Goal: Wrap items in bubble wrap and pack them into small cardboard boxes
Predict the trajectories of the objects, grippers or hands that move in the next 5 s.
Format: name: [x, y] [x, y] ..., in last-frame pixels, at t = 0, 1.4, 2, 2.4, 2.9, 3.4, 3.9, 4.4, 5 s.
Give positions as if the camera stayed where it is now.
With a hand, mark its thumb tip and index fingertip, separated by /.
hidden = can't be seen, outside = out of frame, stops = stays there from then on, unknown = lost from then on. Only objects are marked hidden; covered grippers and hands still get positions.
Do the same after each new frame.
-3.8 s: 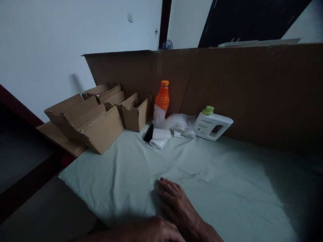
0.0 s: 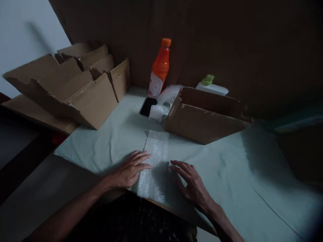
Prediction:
bubble wrap sheet: [154, 165] [154, 154] [154, 156] [155, 154] [154, 164] [151, 162] [190, 140] [248, 108] hidden
left hand: [135, 173]/[152, 171] [141, 164]/[144, 155] [143, 169]/[148, 165] [145, 158]/[148, 153] [145, 161]/[149, 156] [146, 161]/[144, 150] [175, 176]/[173, 148] [186, 115]/[191, 111] [182, 122]/[188, 121]
right hand: [178, 176]/[170, 169] [159, 174]/[152, 169] [159, 173]/[154, 169] [160, 171]/[155, 166] [163, 171]/[159, 164] [159, 166]/[155, 163] [178, 171]/[171, 169] [292, 102]/[288, 105] [188, 107]/[182, 111]

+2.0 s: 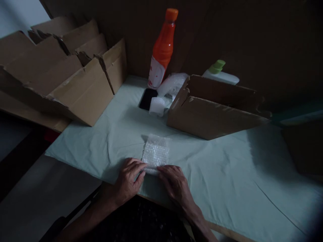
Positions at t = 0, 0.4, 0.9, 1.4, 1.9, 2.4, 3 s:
bubble wrap sheet: [155, 155] [157, 153] [156, 162] [154, 160] [206, 136] [314, 87] hidden
left hand: [144, 170]/[150, 166] [145, 157]/[149, 152] [146, 161]/[151, 155] [148, 163]/[144, 148] [178, 177]/[176, 147] [194, 110]/[200, 106] [189, 119]/[196, 117]
right hand: [161, 173]/[155, 170] [162, 171]/[157, 166] [165, 171]/[161, 164] [162, 167]/[157, 163] [184, 174]/[176, 172] outside [195, 100]/[187, 104]

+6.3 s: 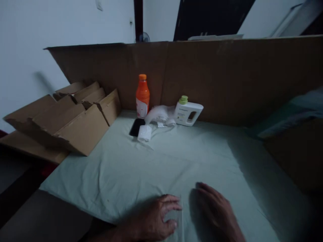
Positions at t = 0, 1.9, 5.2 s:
cardboard box with white and purple packs: [82, 131] [82, 131] [158, 150]
left hand: [175, 229]/[185, 211] [45, 160]/[23, 146] [139, 161]/[133, 149]
right hand: [202, 201]/[197, 193] [126, 142]/[129, 130] [184, 180]/[183, 163]

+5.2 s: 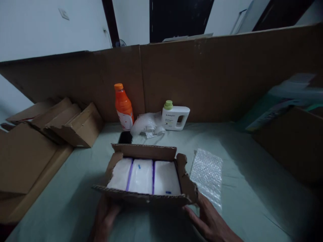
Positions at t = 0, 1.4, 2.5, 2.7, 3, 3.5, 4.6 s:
cardboard box with white and purple packs: [145, 178] [158, 152] stops
bubble wrap sheet: [207, 176] [198, 186] [158, 221] [156, 222] [157, 227] [170, 128] [158, 139]
left hand: [126, 194]/[118, 176] [143, 234]/[145, 213] [122, 227]/[125, 208] [126, 222]/[126, 216] [129, 226]/[130, 205] [133, 136]/[140, 131] [127, 141]/[131, 135]
right hand: [184, 208]/[179, 183] [189, 207]/[184, 208] [202, 230]/[194, 217] [191, 220]/[188, 212] [193, 221]/[187, 198] [201, 136]/[194, 130] [200, 136]/[198, 133]

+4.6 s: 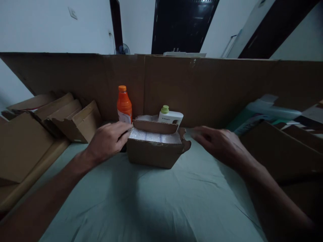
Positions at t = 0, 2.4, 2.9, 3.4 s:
cardboard box with white and purple packs: [155, 146] [280, 160] [270, 159] hidden
bubble wrap sheet: [155, 136] [272, 149] hidden hidden
right hand: [190, 136]/[188, 135] [260, 192]/[265, 183] unknown

